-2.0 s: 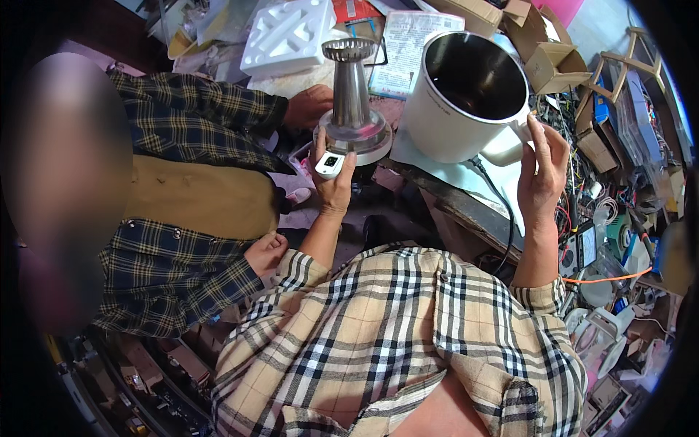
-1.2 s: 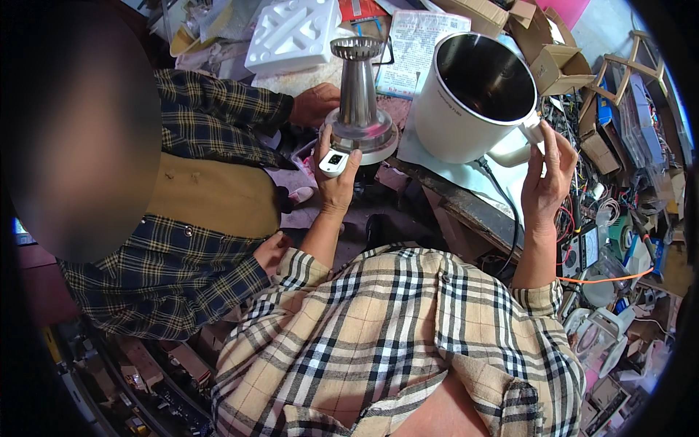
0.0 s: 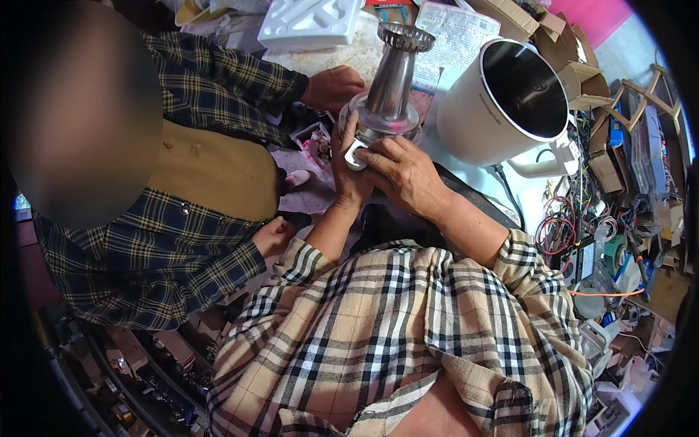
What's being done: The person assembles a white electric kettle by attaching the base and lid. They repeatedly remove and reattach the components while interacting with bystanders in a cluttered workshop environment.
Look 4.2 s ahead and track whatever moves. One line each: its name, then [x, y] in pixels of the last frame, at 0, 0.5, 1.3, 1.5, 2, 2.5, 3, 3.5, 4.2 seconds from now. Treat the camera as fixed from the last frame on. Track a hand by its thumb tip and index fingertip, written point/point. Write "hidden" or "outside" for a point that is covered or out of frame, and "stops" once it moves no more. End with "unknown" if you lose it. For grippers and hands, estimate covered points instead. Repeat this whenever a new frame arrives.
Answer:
white kettle lid with steel blender shaft: [381, 111] [383, 111] [384, 110] [386, 109] [385, 109] [385, 109] [382, 93] [390, 93] [623, 57]
left hand: [381, 144]/[356, 113] [382, 145]/[355, 113] [383, 144]/[355, 112] [387, 146]/[357, 111] [382, 142]/[355, 109] [379, 130]/[364, 100] [379, 101]/[370, 75] [396, 89]/[380, 64] unknown
right hand: [372, 179]/[362, 155] [373, 177]/[364, 154] [373, 176]/[364, 155] [377, 168]/[373, 142] [379, 166]/[373, 143] [411, 180]/[413, 167] [376, 154]/[385, 125] [375, 144]/[378, 121] unknown

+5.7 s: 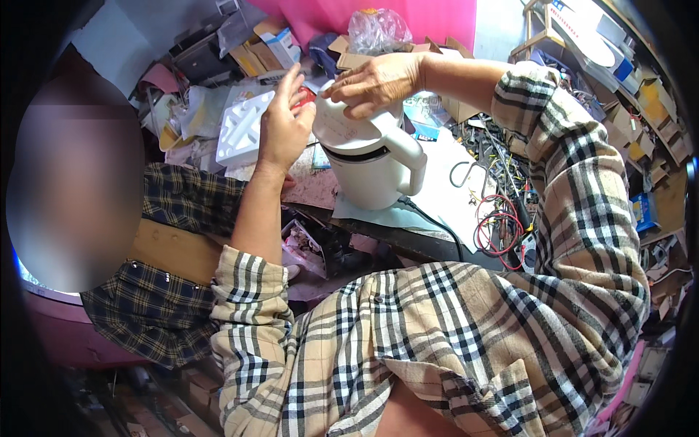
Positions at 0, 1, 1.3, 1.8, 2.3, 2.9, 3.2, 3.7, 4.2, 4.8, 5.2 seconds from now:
white kettle lid with steel blender shaft: [355, 118] [357, 139] [360, 140] [368, 145] [378, 149] [404, 157] [397, 161] [412, 162] [414, 157] [398, 141] [375, 135]
left hand: [310, 104]/[296, 67] [333, 92]/[346, 84] [335, 98]/[347, 88] [338, 101]/[349, 95] [340, 100]/[351, 95] [335, 110]/[343, 104] [337, 113]/[344, 102] [336, 108]/[344, 96] [327, 109]/[333, 86] [313, 105]/[328, 85] [299, 104]/[318, 81]
right hand: [365, 107]/[354, 108] [408, 167]/[416, 140] [412, 164]/[421, 141] [407, 170]/[420, 148] [411, 171]/[423, 149] [395, 185]/[417, 149] [398, 183]/[420, 146] [402, 195]/[425, 164] [377, 191]/[408, 158] [355, 193]/[384, 156] [356, 197]/[377, 156]

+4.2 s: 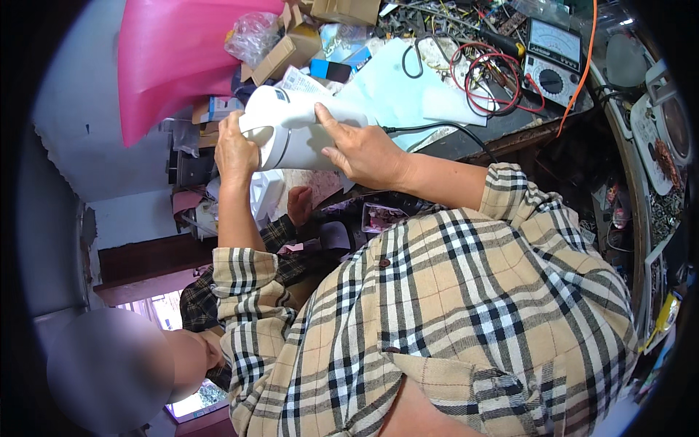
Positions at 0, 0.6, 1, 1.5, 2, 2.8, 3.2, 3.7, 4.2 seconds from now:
white kettle lid with steel blender shaft: [268, 125] [259, 126] [245, 138] [308, 146] stops
left hand: [254, 129]/[241, 113] [247, 136]/[241, 114] [239, 145]/[234, 119] [244, 177]/[257, 161] [261, 167]/[264, 153] [281, 156]/[276, 142] [292, 172]/[284, 156] [305, 187]/[290, 169] [302, 193]/[285, 171]
right hand: [327, 152]/[322, 105] [329, 164]/[310, 121] [331, 168]/[303, 128] [309, 125]/[296, 103] [273, 91]/[288, 87] [296, 64]/[309, 61] [307, 69]/[315, 64] [315, 80]/[320, 76] [317, 87]/[320, 83]

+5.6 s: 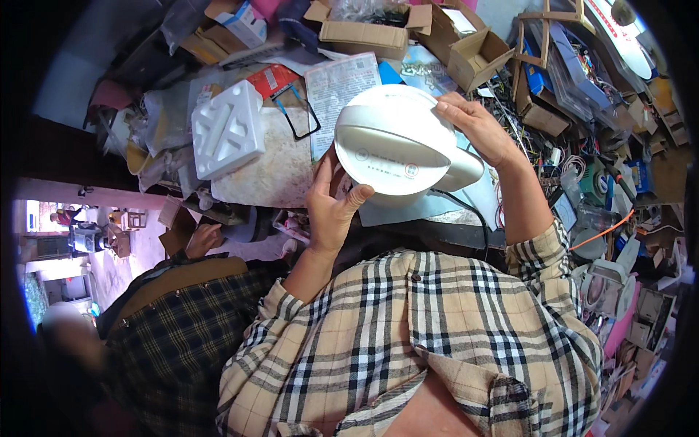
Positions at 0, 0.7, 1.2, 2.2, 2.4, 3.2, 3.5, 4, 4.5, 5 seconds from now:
white kettle lid with steel blender shaft: [394, 139] [394, 139] [394, 139] [394, 139] [394, 139] [394, 139] [394, 139] [394, 139] [365, 144] [379, 138]
left hand: [371, 188]/[343, 142] [377, 188]/[359, 145] [380, 186]/[348, 129] [371, 186]/[342, 138] [372, 187]/[344, 140] [353, 187]/[332, 144] [352, 187]/[336, 146] [340, 151]/[327, 122] [399, 165]/[353, 124] [414, 158]/[364, 123]
right hand: [439, 103]/[431, 110] [457, 111]/[446, 102] [451, 115]/[440, 103] [437, 116]/[427, 114] [445, 113]/[438, 110] [416, 109]/[409, 120] [417, 109]/[413, 116] [403, 82]/[401, 90] [394, 103]/[392, 78] [417, 88]/[412, 70]

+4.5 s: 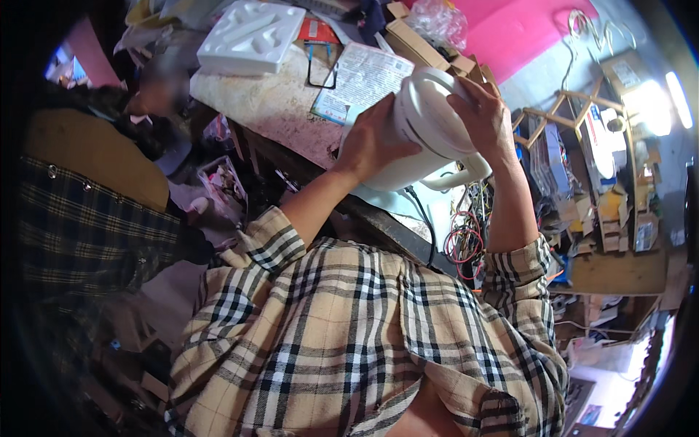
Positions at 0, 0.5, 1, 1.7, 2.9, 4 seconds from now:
white kettle lid with steel blender shaft: [439, 113] [450, 116] [457, 119] [516, 99] [516, 99] [453, 90]
left hand: [420, 153]/[394, 91] [435, 156]/[405, 97] [438, 159]/[412, 100] [399, 144]/[373, 96] [371, 133]/[337, 76] [307, 202]/[294, 190]
right hand: [452, 99]/[460, 78] [475, 101]/[477, 85] [475, 104]/[479, 86] [473, 163]/[475, 155] [438, 137]/[451, 127] [446, 80]/[442, 57]

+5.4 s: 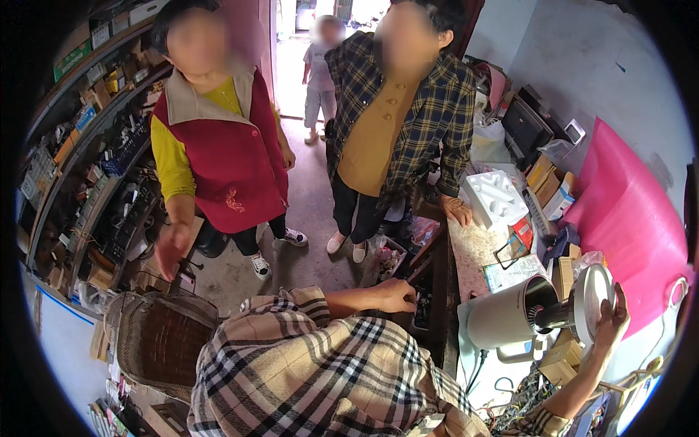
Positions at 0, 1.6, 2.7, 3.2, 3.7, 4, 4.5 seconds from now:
white kettle lid with steel blender shaft: [584, 307] [614, 297] [612, 320] [610, 317] [608, 313] stops
left hand: [414, 310]/[412, 304] [406, 309]/[407, 304] [407, 306]/[407, 301] [409, 308]/[409, 302] [411, 308]/[411, 302] [427, 303]/[434, 301] [398, 346]/[423, 347]
right hand: [606, 303]/[617, 283] [630, 294]/[642, 278] [624, 340]/[641, 331] [619, 339]/[636, 330] [613, 336]/[631, 328] [607, 336]/[626, 326] [605, 332]/[623, 319]

